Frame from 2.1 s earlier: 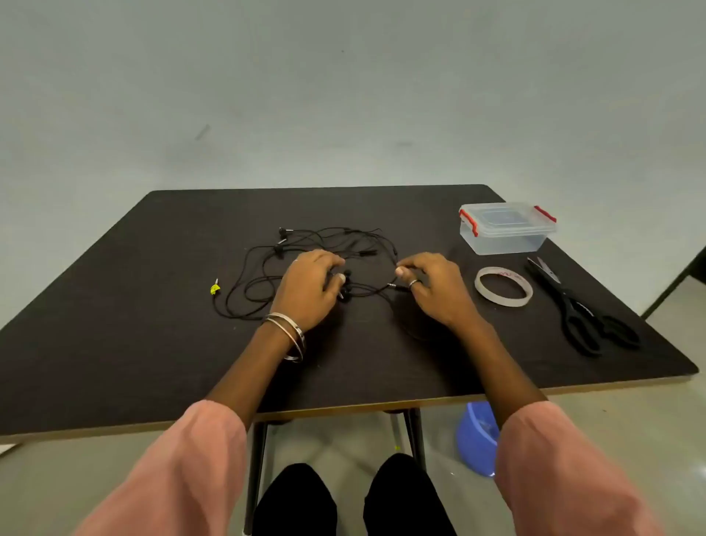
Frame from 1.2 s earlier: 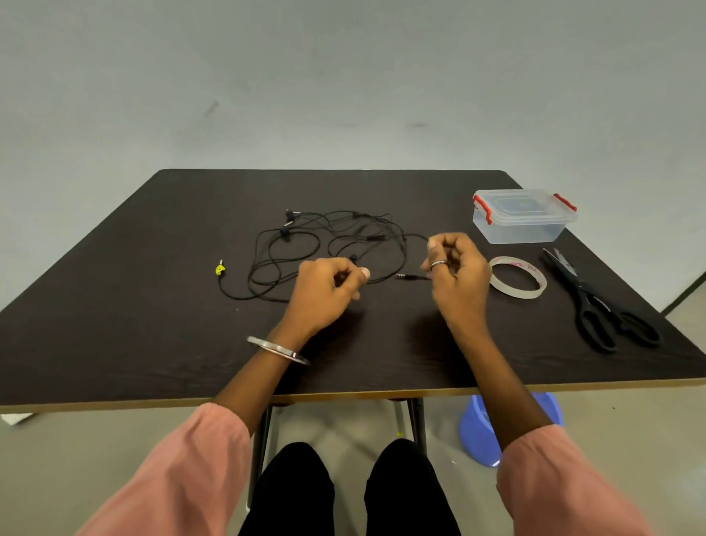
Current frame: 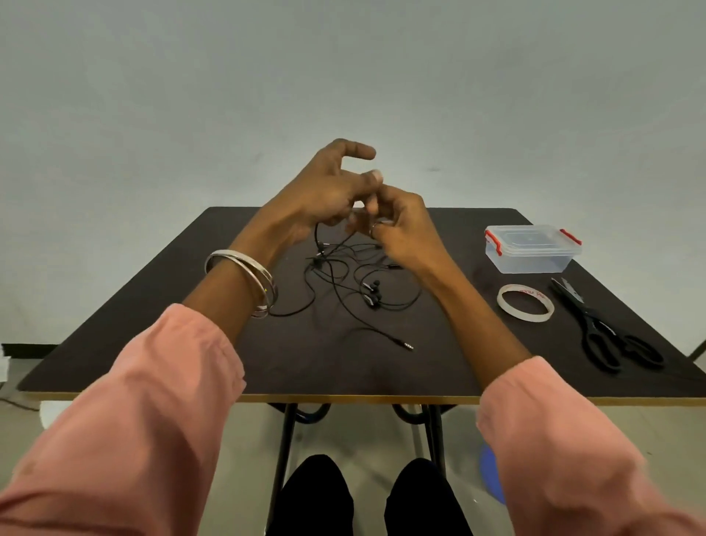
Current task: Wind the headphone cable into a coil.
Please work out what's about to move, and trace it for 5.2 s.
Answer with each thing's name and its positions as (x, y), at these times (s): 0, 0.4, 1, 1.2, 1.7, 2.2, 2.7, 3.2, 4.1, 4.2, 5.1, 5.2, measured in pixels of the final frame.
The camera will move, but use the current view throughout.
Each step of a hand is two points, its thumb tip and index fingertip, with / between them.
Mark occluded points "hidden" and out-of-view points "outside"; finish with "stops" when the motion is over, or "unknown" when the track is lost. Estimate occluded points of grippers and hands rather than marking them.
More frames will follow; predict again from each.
black earphones with black plug: (346, 265) (387, 208) (375, 168) (371, 157) (342, 183) (302, 235) (337, 170) (368, 110) (385, 228) (389, 253) (391, 255) (412, 316)
left hand: (376, 172)/(372, 156) (252, 124)/(254, 120) (357, 183)/(355, 176) (330, 141)/(363, 176) (222, 107)/(238, 120) (276, 136)/(292, 129) (264, 130)/(264, 76) (253, 172)/(249, 124) (352, 199)/(368, 169) (353, 205)/(367, 175) (364, 235)/(359, 260) (367, 231)/(364, 255)
right hand: (360, 226)/(355, 213) (410, 217)/(403, 221) (389, 153)/(381, 162) (378, 147)/(374, 139) (417, 227)/(418, 238) (396, 216)/(401, 199) (384, 251)/(384, 264) (499, 133)/(474, 133) (370, 245)/(376, 215) (372, 240)/(368, 247) (367, 259)/(369, 237) (363, 257)/(358, 260)

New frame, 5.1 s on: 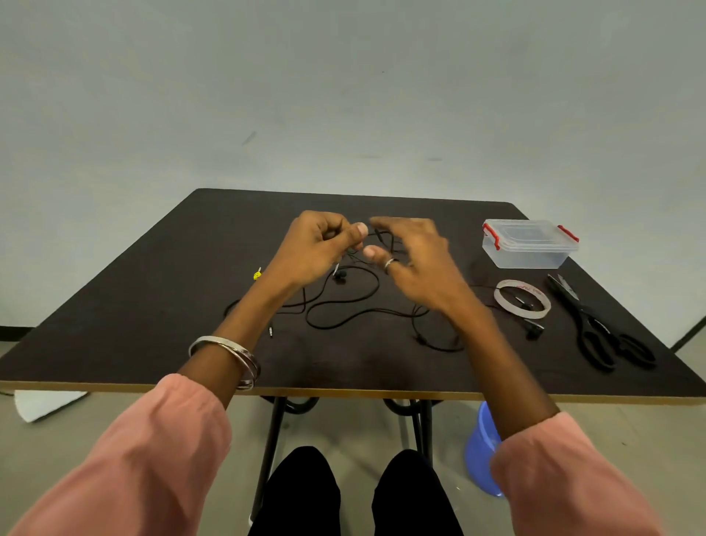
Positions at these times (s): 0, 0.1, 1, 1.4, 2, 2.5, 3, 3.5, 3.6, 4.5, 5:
black earphones with black plug: (392, 245) (412, 310) (417, 313) (442, 303) (425, 307) (413, 309) (378, 311) (383, 283) (384, 281) (357, 293) (382, 274)
left hand: (365, 223)/(358, 249) (368, 219)/(363, 244) (374, 237)/(379, 254) (376, 241)/(382, 265) (367, 255)/(383, 267) (377, 276)/(401, 274) (353, 258)/(353, 229) (374, 283)/(376, 256) (380, 288)/(390, 265) (358, 257)/(349, 224) (380, 277)/(394, 254)
right hand: (367, 249)/(369, 225) (362, 247)/(357, 249) (410, 240)/(421, 216) (428, 221)/(416, 230) (415, 264)/(410, 216) (407, 243)/(396, 242) (376, 322)/(358, 306) (387, 259)/(382, 263) (387, 243)/(387, 245) (366, 311)/(357, 311) (389, 233)/(393, 237)

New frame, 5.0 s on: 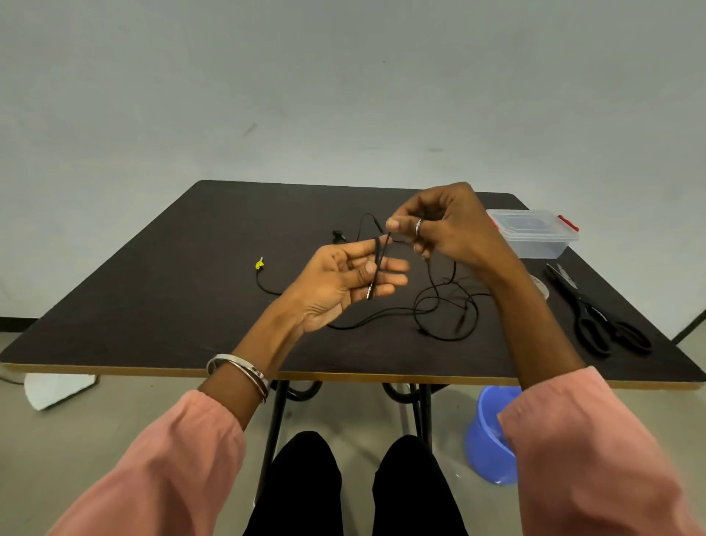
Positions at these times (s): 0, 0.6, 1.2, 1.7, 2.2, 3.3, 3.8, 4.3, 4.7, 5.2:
black earphones with black plug: (381, 261) (357, 247) (340, 248) (352, 246) (387, 262) (349, 254) (383, 260) (358, 242) (335, 235) (357, 262)
left hand: (378, 264)/(393, 242) (360, 236)/(371, 221) (336, 223)/(342, 222) (356, 246)/(360, 226) (388, 267)/(408, 251) (353, 247)/(360, 231) (378, 261)/(404, 260) (353, 229)/(375, 227) (332, 217)/(343, 214) (360, 247)/(376, 247)
right hand: (388, 220)/(391, 224) (378, 266)/(369, 272) (360, 298)/(352, 303) (369, 264)/(371, 269) (392, 210)/(391, 214) (374, 260)/(370, 259) (401, 220)/(400, 214) (385, 289)/(371, 275) (371, 303)/(352, 288) (382, 247)/(379, 249)

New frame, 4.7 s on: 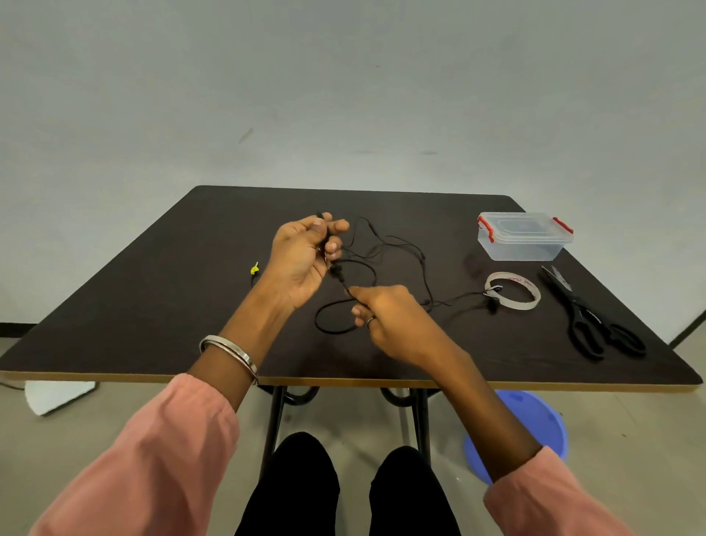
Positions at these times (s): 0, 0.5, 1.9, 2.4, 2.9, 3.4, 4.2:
black earphones with black plug: (328, 241) (349, 268) (324, 244) (352, 264) (362, 273) (364, 275) (368, 271)
left hand: (324, 223)/(335, 221) (352, 253)/(368, 253) (324, 220)/(335, 215) (355, 251)/(374, 264) (360, 253)/(362, 269) (355, 254)/(366, 266) (353, 254)/(355, 260)
right hand: (364, 309)/(345, 294) (373, 253)/(370, 255) (348, 300)/(345, 297) (370, 248)/(353, 242) (381, 240)/(360, 235) (370, 265)/(362, 256) (381, 255)/(363, 248)

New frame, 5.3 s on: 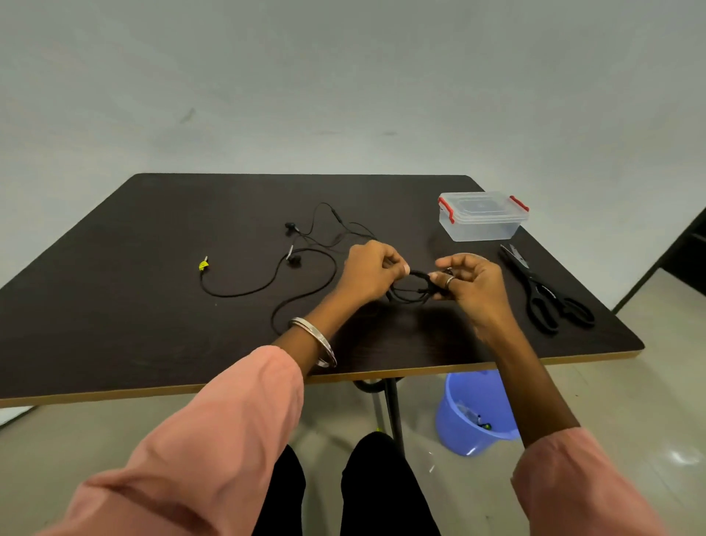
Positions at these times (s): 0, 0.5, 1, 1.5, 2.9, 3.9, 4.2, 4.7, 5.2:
black earphones with black plug: (414, 286) (413, 303) (421, 302) (397, 307) stops
black earphones with yellow plug: (303, 261) (303, 261) (303, 261) (303, 261) (279, 233) (229, 180) (250, 201) (282, 251) (287, 225)
left hand: (405, 267)/(406, 268) (399, 290)/(397, 277) (408, 284)/(414, 276) (395, 288)/(389, 276) (175, 133)/(190, 149) (153, 64)/(179, 64) (185, 91)/(216, 103) (280, 152)/(291, 175) (217, 151)/(235, 172)
right hand: (435, 275)/(435, 265) (429, 295)/(430, 290) (437, 297)/(433, 294) (459, 264)/(437, 281) (328, 205)/(324, 200) (319, 179)/(308, 169) (352, 202)/(344, 196) (285, 166)/(282, 168) (360, 174)/(351, 176)

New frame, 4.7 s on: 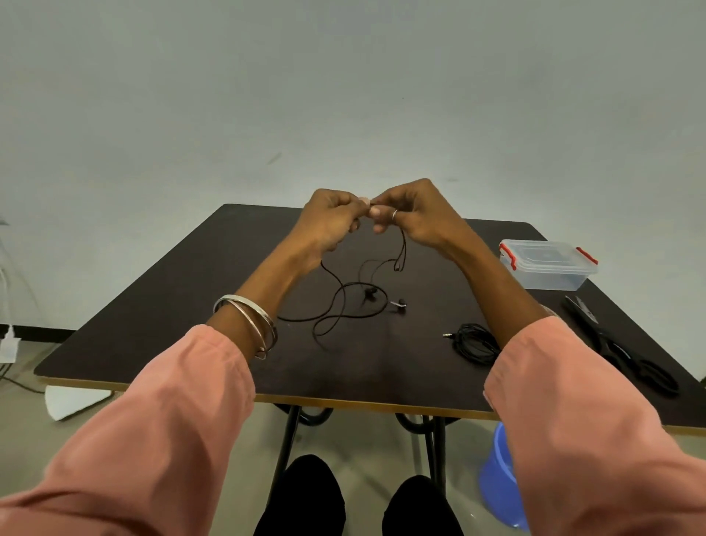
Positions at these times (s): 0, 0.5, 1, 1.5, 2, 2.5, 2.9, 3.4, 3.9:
black earphones with yellow plug: (353, 282) (358, 259) (363, 276) (359, 250) (351, 298) (362, 276) (360, 297) (368, 284) (359, 305)
left hand: (367, 198)/(374, 218) (315, 195)/(327, 213) (340, 205)/(336, 226) (309, 185)/(315, 209) (357, 226)/(354, 246) (318, 209)/(323, 232) (350, 227)/(351, 245) (318, 222)/(324, 244) (343, 245)/(350, 270)
right hand: (370, 210)/(366, 211) (430, 219)/(422, 221) (378, 205)/(371, 210) (421, 217)/(417, 214) (364, 233)/(354, 237) (407, 247)/(408, 256) (351, 242)/(346, 242) (434, 228)/(424, 233) (356, 259)/(348, 258)

